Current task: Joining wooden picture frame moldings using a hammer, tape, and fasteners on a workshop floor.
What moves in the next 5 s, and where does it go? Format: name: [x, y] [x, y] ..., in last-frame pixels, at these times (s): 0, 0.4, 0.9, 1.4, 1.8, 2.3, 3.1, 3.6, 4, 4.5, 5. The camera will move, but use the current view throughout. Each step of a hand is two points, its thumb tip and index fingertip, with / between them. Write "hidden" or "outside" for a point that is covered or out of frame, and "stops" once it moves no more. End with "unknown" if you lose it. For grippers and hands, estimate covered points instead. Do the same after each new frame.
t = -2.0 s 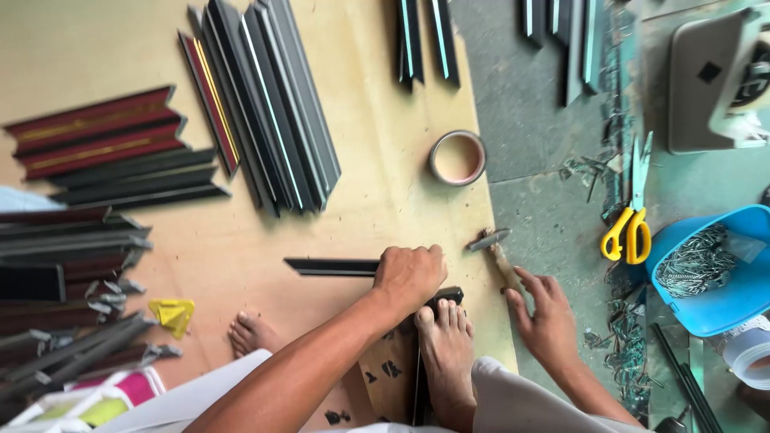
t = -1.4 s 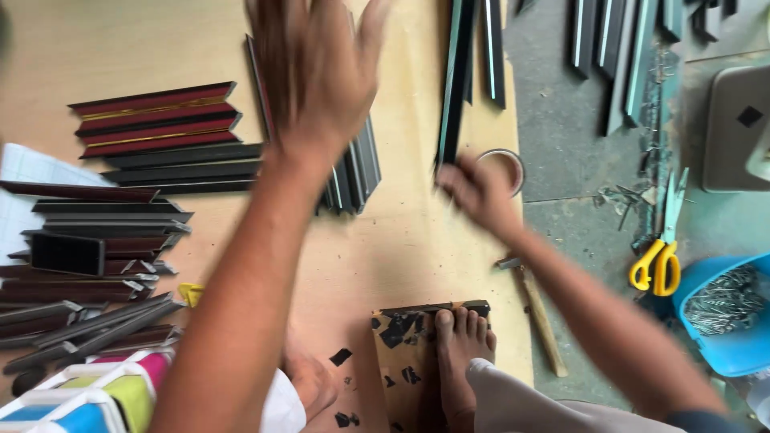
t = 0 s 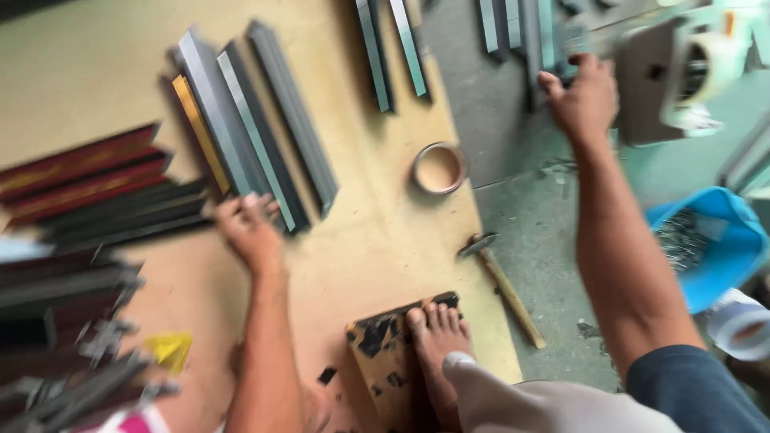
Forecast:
long black frame molding: hidden [414, 112] [477, 101] [413, 185] [381, 244] [386, 299] [389, 345] [404, 336] [396, 346] [397, 348] [402, 360]
short black frame molding: hidden [555, 35] [385, 83] [318, 121] [321, 160] [349, 190] [385, 230] [342, 252] [333, 258] stops
left hand: [258, 195]/[252, 199] [384, 215]/[385, 207] [436, 229]/[431, 214] [388, 173]/[396, 153] [345, 116]/[341, 131] [388, 133]/[369, 163] [395, 240]/[398, 230] [403, 261]/[404, 248] [397, 268]/[396, 258] [396, 270]/[392, 259] [421, 274]/[376, 267]
right hand: [549, 72]/[579, 58] [552, 81]/[561, 78] [480, 148]/[456, 143] [433, 192]/[416, 200] [391, 242]/[374, 246] [389, 259]/[388, 249] [391, 281]/[398, 273] [403, 280]/[415, 275] [408, 250]/[405, 250] stops

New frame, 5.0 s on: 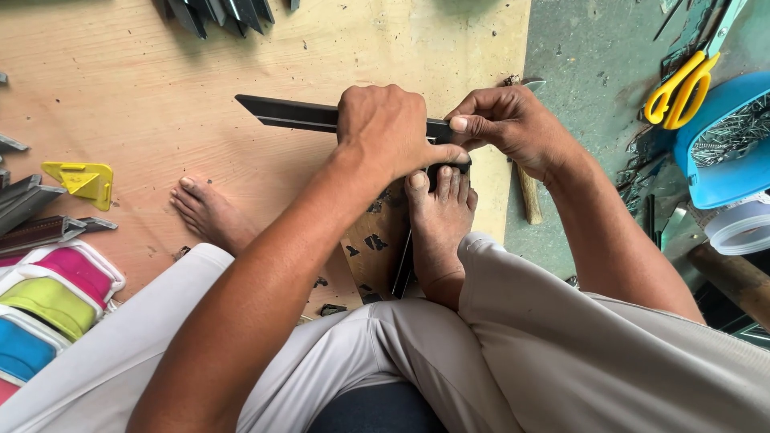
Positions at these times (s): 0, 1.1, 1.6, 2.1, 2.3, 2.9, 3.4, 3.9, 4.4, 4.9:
small steel nail: hidden hidden hidden hidden hidden hidden [445, 110] [446, 117] [441, 51] hidden
left hand: [463, 164]/[396, 142] [457, 135]/[398, 137] [463, 139]/[407, 134] [456, 136]/[398, 137] [457, 137]/[402, 133] [461, 136]/[402, 143] [462, 142]/[407, 145] [463, 145]/[407, 147] [462, 141]/[407, 142] [458, 131]/[409, 137]
right hand: [455, 122]/[449, 127] [534, 78]/[526, 64] [716, 110]/[714, 108] [759, 105]/[759, 105] outside [718, 48]/[725, 36] [447, 100]/[453, 103] [445, 104]/[453, 106] [446, 122]/[434, 69] [445, 64]/[458, 52]

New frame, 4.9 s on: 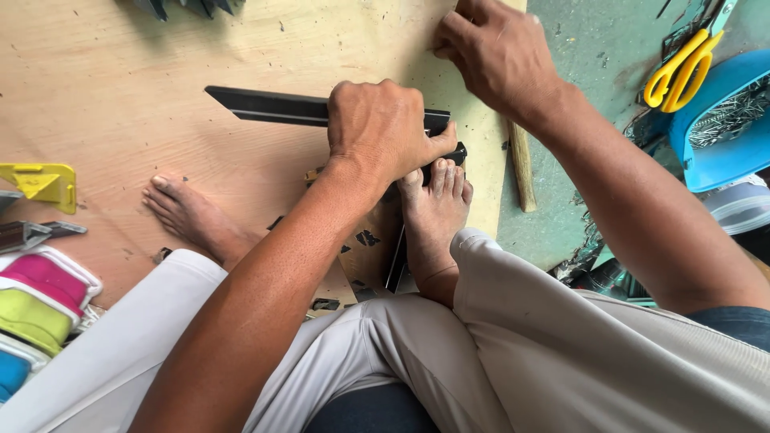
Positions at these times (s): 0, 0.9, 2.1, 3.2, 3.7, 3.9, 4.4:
wooden-handled hammer: [520, 150] [520, 150] [520, 150] [532, 104] [526, 97] [523, 94] [516, 86]
short black frame molding: [327, 112] [323, 115] [324, 111] [320, 111] [323, 99] [312, 124] [318, 115]
right hand: [437, 48]/[451, 34] [473, 51]/[473, 43] [437, 100]/[430, 89] [528, 148]/[537, 144] [420, 174]/[448, 158] [412, 186]/[431, 164] [542, 118]/[546, 91]

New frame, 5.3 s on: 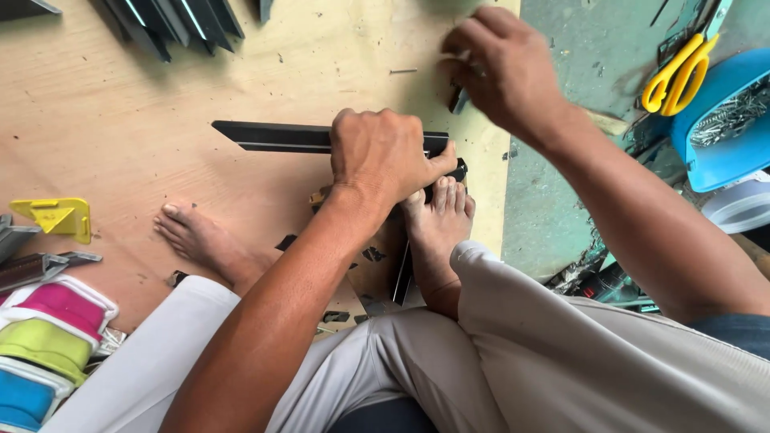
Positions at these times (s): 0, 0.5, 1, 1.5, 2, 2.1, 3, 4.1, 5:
wooden-handled hammer: [590, 119] [590, 119] [590, 119] [590, 119] [590, 119] [590, 119] [523, 95] hidden [561, 38]
short black frame molding: [330, 140] [331, 133] [329, 138] [332, 136] [330, 137] [330, 130] [327, 133] [326, 148] [321, 122]
small steel nail: [403, 71] [437, 60] [439, 124] [438, 130] [435, 128] [434, 127] [427, 121] [427, 121] hidden
left hand: [453, 144]/[398, 160] [455, 147]/[397, 160] [454, 149]/[398, 154] [457, 154]/[399, 156] [454, 158]/[404, 149] [451, 160]/[400, 155] [451, 140]/[396, 154] [453, 142]/[409, 143] [445, 132]/[393, 146]
right hand: [452, 67]/[456, 54] [440, 67]/[456, 55] [443, 116]/[443, 118] [435, 121]/[443, 117] [443, 147]/[417, 73] [442, 141]/[421, 72] [533, 113]/[547, 84] [624, 98]/[594, 78] [571, 98]/[578, 91]

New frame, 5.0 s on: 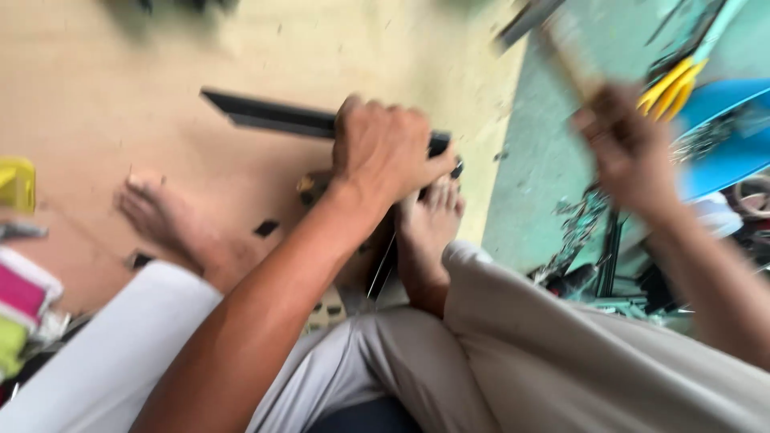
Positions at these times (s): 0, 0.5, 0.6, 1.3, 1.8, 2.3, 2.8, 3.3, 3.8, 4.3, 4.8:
wooden-handled hammer: [570, 63] [519, 148] stops
short black frame molding: [327, 124] [345, 132] [352, 127] [321, 132] [334, 125] [326, 125] [328, 125] [331, 126] [326, 128] [316, 125] [327, 127]
small steel nail: hidden hidden hidden hidden hidden [445, 131] [443, 131] [451, 110] [459, 89] [468, 67] [443, 130]
left hand: [455, 145]/[400, 154] [453, 162]/[435, 136] [452, 152]/[443, 133] [406, 160]/[412, 135] [438, 190]/[397, 152] [451, 177]/[390, 155] [451, 175]/[392, 156] [458, 169]/[391, 154] [450, 164]/[395, 152] [433, 165]/[398, 156] [454, 172]/[392, 152]
right hand: [579, 122]/[584, 115] [735, 141]/[735, 135] [692, 135]/[700, 129] [698, 132]/[709, 138] [618, 84]/[610, 91] [453, 118]/[450, 120] [449, 118]/[453, 122] [526, 128]/[545, 102] [428, 98]/[437, 84] [470, 76]/[462, 56] [450, 120]/[449, 122]

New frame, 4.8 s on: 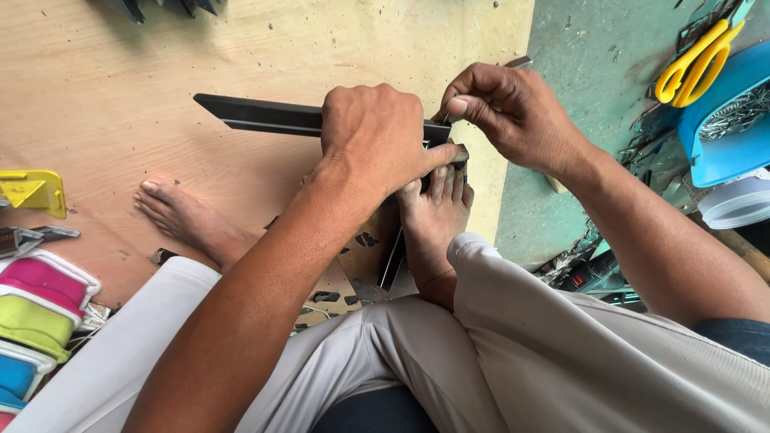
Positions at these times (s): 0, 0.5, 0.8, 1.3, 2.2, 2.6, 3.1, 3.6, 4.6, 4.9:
short black frame molding: [321, 121] [322, 122] [321, 116] [324, 114] [313, 117] [322, 120] [324, 121] [324, 114] [325, 118] [318, 97]
small steel nail: [445, 118] [441, 122] [437, 111] [404, 43] [431, 93] [444, 116] [445, 117] [448, 100] [434, 103] [434, 103]
left hand: [458, 163]/[391, 144] [446, 158]/[391, 149] [450, 155]/[396, 142] [457, 145]/[394, 139] [441, 154]/[400, 141] [456, 166]/[394, 141] [450, 157]/[398, 141] [447, 155]/[398, 141] [446, 132]/[394, 150] [448, 129]/[400, 138]
right hand: [449, 108]/[449, 110] [441, 111]/[448, 111] [443, 109]/[442, 105] [482, 84]/[485, 65] [463, 56]/[454, 45] [448, 106]/[445, 108] [445, 109]/[449, 108] [450, 111]/[445, 95] [420, 190]/[434, 163] [469, 167]/[483, 134]

